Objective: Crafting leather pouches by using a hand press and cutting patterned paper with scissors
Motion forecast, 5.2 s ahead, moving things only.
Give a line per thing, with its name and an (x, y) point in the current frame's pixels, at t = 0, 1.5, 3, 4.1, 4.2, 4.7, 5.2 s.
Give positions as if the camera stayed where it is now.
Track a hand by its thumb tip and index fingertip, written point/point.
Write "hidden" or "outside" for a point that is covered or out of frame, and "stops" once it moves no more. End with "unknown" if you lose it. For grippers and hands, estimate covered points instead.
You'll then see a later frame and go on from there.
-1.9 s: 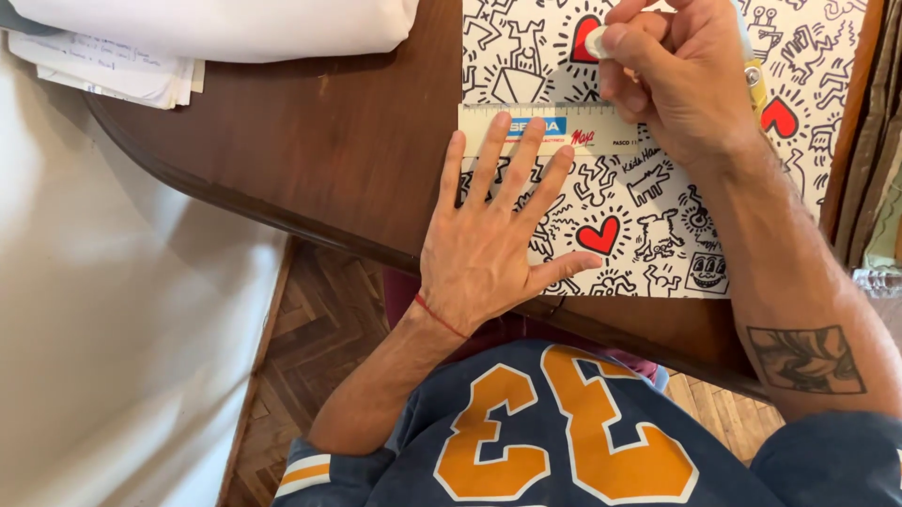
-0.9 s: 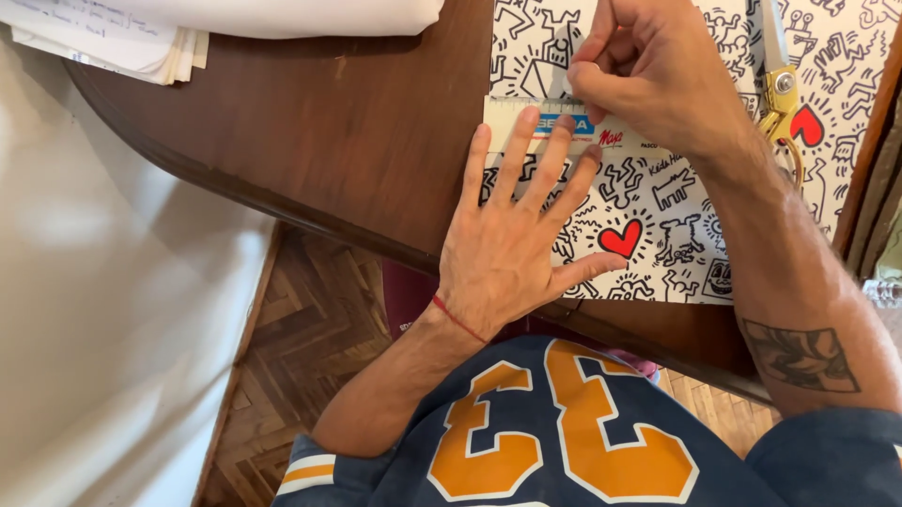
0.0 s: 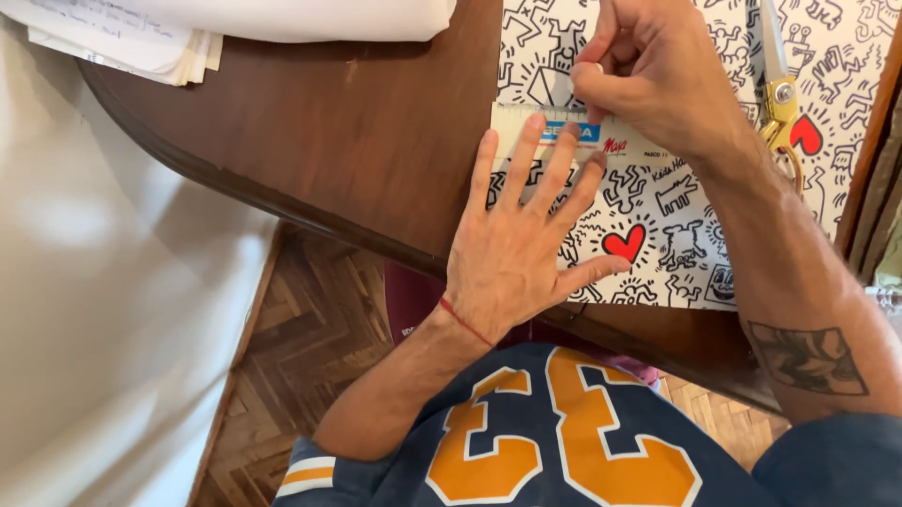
cream plastic ruler: (582, 135) (589, 108) (590, 54) (586, 53) (585, 56) (585, 56) (596, 9)
round white tailor's chalk: (579, 85) hidden (584, 17) (588, 8) outside outside outside
left hand: (632, 262)/(600, 149) (636, 250)/(610, 122) (644, 195)/(615, 78) (642, 194)/(609, 84) (642, 192)/(610, 83) (641, 191)/(611, 82) (650, 159)/(617, 35)
right hand: (570, 74)/(582, 81) outside outside/(595, 0) outside/(589, 0) outside outside outside

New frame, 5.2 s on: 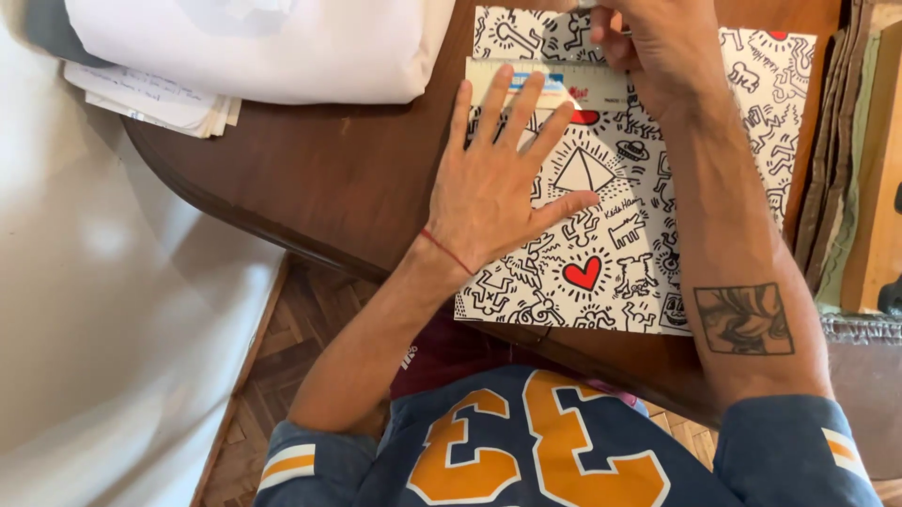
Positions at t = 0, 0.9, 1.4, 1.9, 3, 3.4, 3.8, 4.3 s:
cream plastic ruler: (547, 85) (549, 64) (547, 68) (547, 67) (543, 70) (544, 73) stops
round white tailor's chalk: (585, 4) (546, 5) (537, 35) (539, 36) (544, 28) (542, 30) (541, 32) hidden
left hand: (597, 204)/(568, 103) (592, 186)/(562, 84) (592, 186)/(560, 92) (591, 183)/(561, 92) (589, 183)/(560, 94) (588, 177)/(562, 95) (589, 182)/(561, 97) (582, 179)/(560, 88)
right hand: outside outside/(565, 22) (548, 28)/(547, 32) (543, 27)/(549, 27) (540, 31)/(540, 36) (538, 29)/(545, 39) (533, 31)/(541, 39) outside

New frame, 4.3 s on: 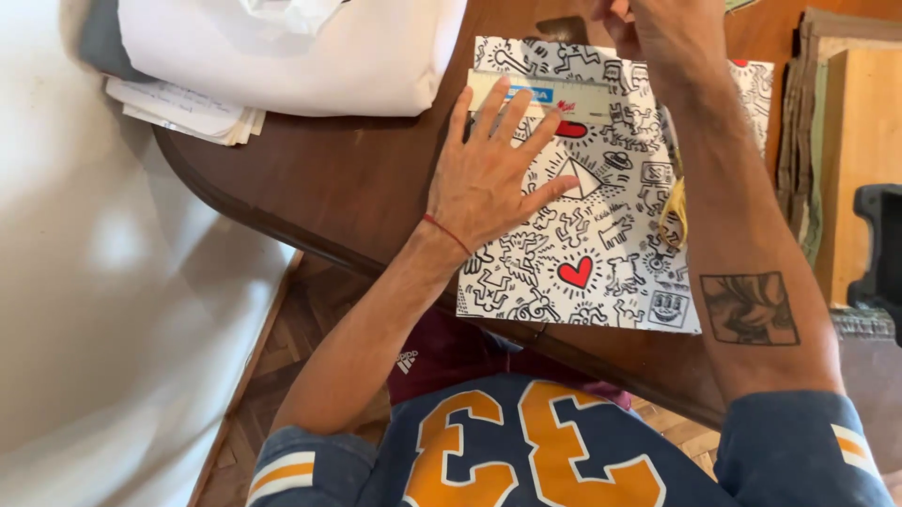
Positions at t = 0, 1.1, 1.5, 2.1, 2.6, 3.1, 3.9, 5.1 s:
cream plastic ruler: (538, 97) (636, 67) (636, 67) (636, 67) hidden hidden hidden hidden
gold-handled scissors: (675, 190) (699, 165) (695, 157) (575, 312) (480, 419) (536, 405) (527, 441) (513, 382)
left hand: (575, 186)/(554, 107) (533, 94)/(542, 20) (495, 337)/(476, 288) (523, 404)/(540, 305) (453, 408)/(485, 418) (491, 405)/(486, 388) (517, 423)/(538, 424) (505, 313)/(508, 313)
right hand: outside/(602, 11) (674, 221)/(702, 187) (681, 209)/(702, 178) (587, 364)/(588, 373) (493, 469)/(481, 421) (510, 457)/(503, 423) outside/(510, 445) (504, 432)/(502, 434)

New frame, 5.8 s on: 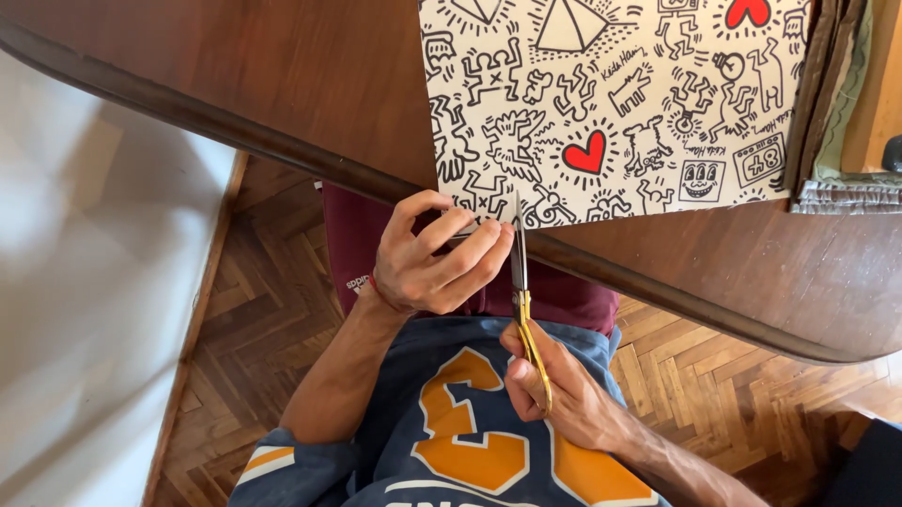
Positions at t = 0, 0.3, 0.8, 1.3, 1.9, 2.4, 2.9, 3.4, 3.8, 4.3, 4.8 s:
gold-handled scissors: (521, 303) (526, 289) (530, 279) (532, 268) (533, 255) (533, 254) (534, 245) (531, 233) (532, 211) (532, 195) (529, 167)
doodle-patterned sheet with red hearts: (613, 59) (612, 54) (610, 49) (613, 51) (615, 42) (616, 43) (617, 45) (615, 47) (616, 45) (618, 42) (619, 39)
left hand: (500, 221)/(506, 235) (498, 228)/(508, 239) (503, 226)/(507, 236) (503, 231)/(509, 236) (535, 263)/(529, 240) (566, 287)/(566, 226) (557, 271)/(542, 211) (541, 241)/(545, 212) (547, 247)/(542, 215) (549, 263)/(534, 223) (541, 264)/(536, 226)
right hand: (516, 365)/(521, 375) (522, 352)/(530, 368) (523, 340)/(530, 361) (522, 328)/(530, 351) (535, 314)/(527, 348) (539, 302)/(471, 303) (531, 304)/(487, 293) (531, 292)/(512, 318) (533, 269)/(494, 279) (531, 248)/(501, 272) (526, 219)/(502, 251)

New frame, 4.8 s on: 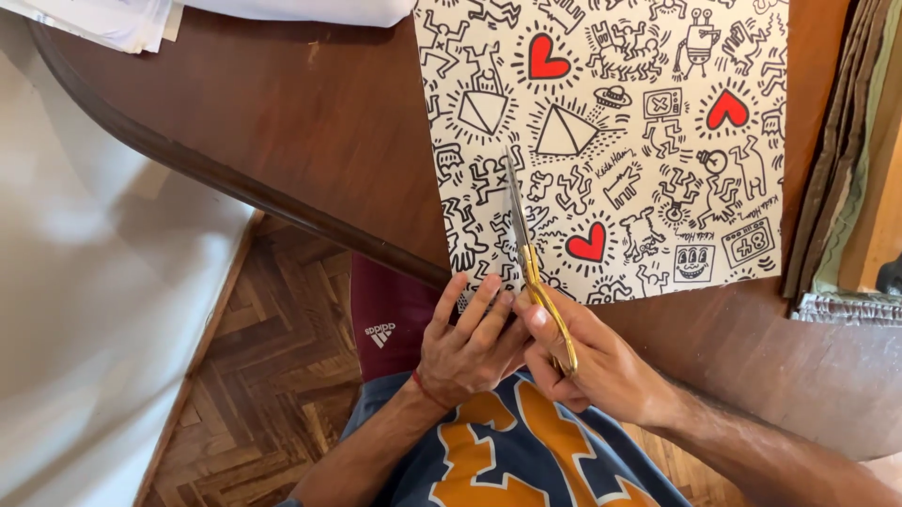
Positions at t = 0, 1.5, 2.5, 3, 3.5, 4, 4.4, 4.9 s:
gold-handled scissors: (527, 259) (521, 168) (510, 98) (504, 61) (497, 25) (704, 108) (753, 298) (730, 297)
doodle-patterned sheet with red hearts: (606, 141) (606, 120) (601, 114) (602, 111) (600, 113) (615, 130) (638, 152) (655, 160)
narrow doodle-patterned strip: hidden hidden hidden hidden hidden (464, 148) (463, 186) (527, 195)
left hand: (542, 337)/(535, 305) (558, 343)/(538, 302) (557, 338)/(541, 297) (557, 339)/(541, 298) (557, 342)/(541, 300) (528, 338)/(542, 334) (456, 324)/(466, 290) (537, 309)/(551, 302)
right hand: (525, 310)/(504, 334) (516, 216)/(516, 251) (517, 141)/(501, 185) (506, 98)/(500, 151) (496, 49)/(486, 115) (660, 203)/(647, 207) (722, 319)/(746, 282) (693, 331)/(702, 301)

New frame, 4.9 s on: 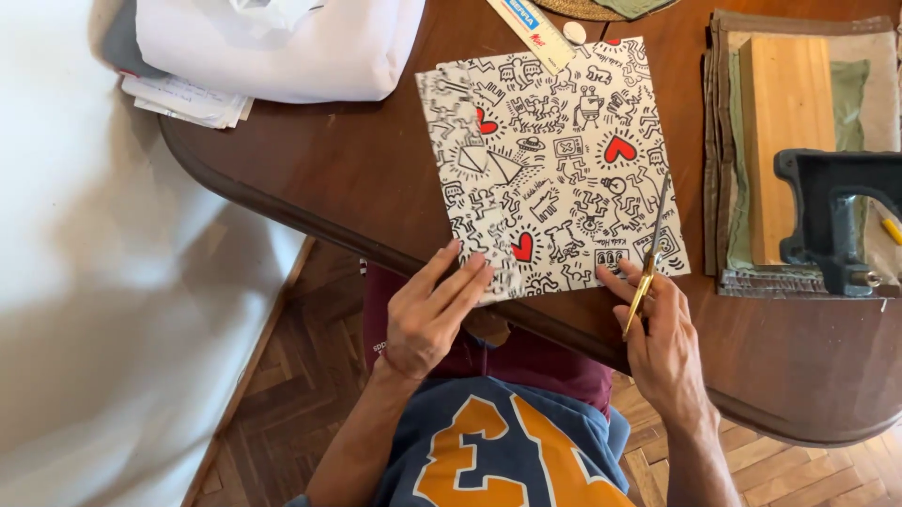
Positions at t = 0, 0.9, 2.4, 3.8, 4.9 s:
gold-handled scissors: (645, 275) (648, 279) (652, 273) (663, 280) (540, 377)
narrow doodle-patterned strip: (464, 190) (480, 182) (476, 173) (479, 174) (481, 180)
left hand: (483, 281)/(486, 267) (490, 287)/(500, 271) (503, 253)/(501, 179) (505, 260)/(500, 185) (505, 247)/(500, 183)
right hand: (620, 305)/(627, 283) (623, 305)/(630, 285) (621, 301)/(632, 280) (634, 302)/(643, 286) (571, 411)/(557, 440)

